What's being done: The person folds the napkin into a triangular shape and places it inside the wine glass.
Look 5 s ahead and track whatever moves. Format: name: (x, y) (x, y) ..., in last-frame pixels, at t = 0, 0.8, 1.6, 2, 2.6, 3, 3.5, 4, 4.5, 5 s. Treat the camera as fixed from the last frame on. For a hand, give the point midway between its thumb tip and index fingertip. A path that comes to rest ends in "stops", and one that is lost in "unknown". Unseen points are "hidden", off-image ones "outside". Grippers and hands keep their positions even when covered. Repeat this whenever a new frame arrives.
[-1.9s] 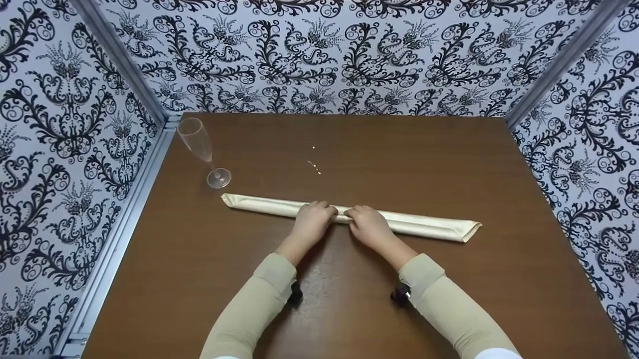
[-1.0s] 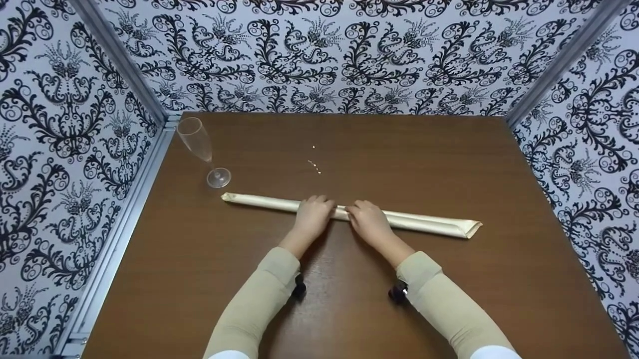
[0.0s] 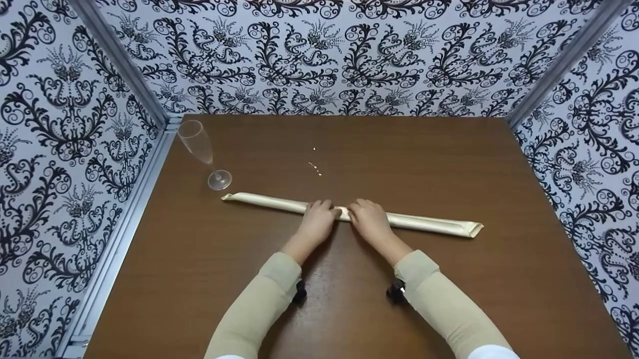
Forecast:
right hand: (350, 214) (355, 226) (366, 227) (389, 227) (404, 222) (385, 222) (358, 230) (359, 228) (360, 228) (383, 223)

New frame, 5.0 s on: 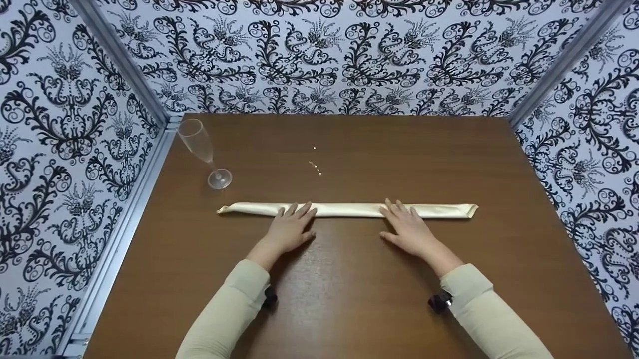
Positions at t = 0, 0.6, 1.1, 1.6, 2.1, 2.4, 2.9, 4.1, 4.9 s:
cream satin napkin: (348, 209) (349, 209) (349, 210) (350, 211) (352, 210) (352, 211) (353, 212) (357, 198) (358, 181)
left hand: (317, 224) (320, 220) (327, 214) (340, 213) (346, 212) (345, 211) (346, 213) (349, 198) (354, 176)
right hand: (383, 222) (424, 210) (423, 210) (423, 210) (423, 208) (423, 207) (421, 207) (366, 199) (363, 181)

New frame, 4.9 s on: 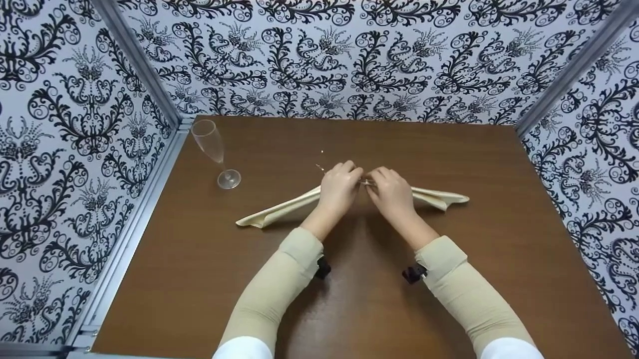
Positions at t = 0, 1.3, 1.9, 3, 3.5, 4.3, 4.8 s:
cream satin napkin: (364, 183) (366, 160) (372, 173) stops
left hand: (361, 178) (374, 151) (385, 149) (383, 127) (382, 130) stops
right hand: (370, 184) (392, 148) (398, 146) (370, 156) (371, 154) (371, 158) (371, 160)

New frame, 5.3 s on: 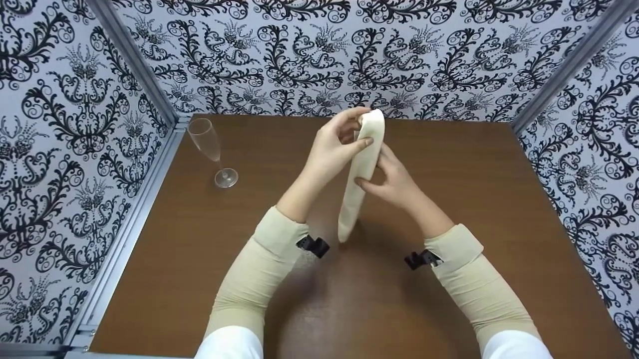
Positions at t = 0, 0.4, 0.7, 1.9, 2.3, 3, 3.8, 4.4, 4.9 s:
cream satin napkin: (360, 174) (363, 173) (365, 171) (370, 161) (372, 164) (392, 140) (383, 123) (373, 129) (379, 125)
left hand: (373, 127) (370, 126) (370, 129) (369, 150) (365, 166) (363, 193) (367, 156) stops
right hand: (361, 168) (363, 168) (366, 164) (379, 159) (378, 161) (392, 146) (379, 155) (382, 150) (375, 158)

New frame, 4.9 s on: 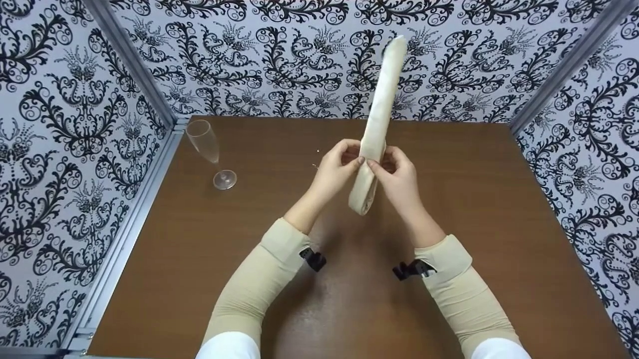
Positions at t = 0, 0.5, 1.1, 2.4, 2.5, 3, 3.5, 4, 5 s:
cream satin napkin: (377, 127) (385, 127) (389, 130) (391, 133) (390, 134) (394, 132) (397, 125) (401, 118) (418, 108)
clear stemmed wine glass: (211, 154) (211, 154) (211, 154) (211, 153) (212, 153) (230, 154) (265, 157) (305, 166) (359, 189)
left hand: (365, 155) (339, 157) (255, 155) (201, 139) (202, 139) (222, 140) (257, 143) (300, 151) (360, 175)
right hand: (374, 159) (379, 161) (384, 163) (384, 165) (384, 165) (387, 164) (390, 157) (392, 151) (409, 142)

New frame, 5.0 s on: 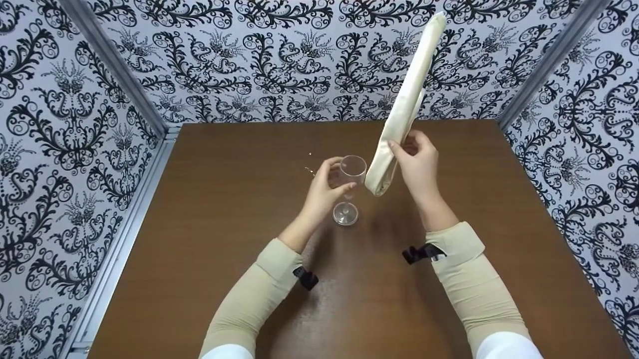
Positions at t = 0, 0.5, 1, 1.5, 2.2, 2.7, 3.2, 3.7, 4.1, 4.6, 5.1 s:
cream satin napkin: (404, 108) (412, 99) (410, 92) (397, 87) (374, 88) (372, 90) (369, 94) (361, 94) (361, 97) (361, 101) (363, 105)
left hand: (351, 176) (351, 177) (349, 179) (349, 176) (344, 158) (349, 161) (346, 163) (348, 161) (346, 163) (348, 177) (349, 176)
right hand: (397, 141) (403, 133) (402, 124) (393, 114) (369, 117) (365, 123) (361, 128) (356, 135) (356, 141) (356, 145) (357, 147)

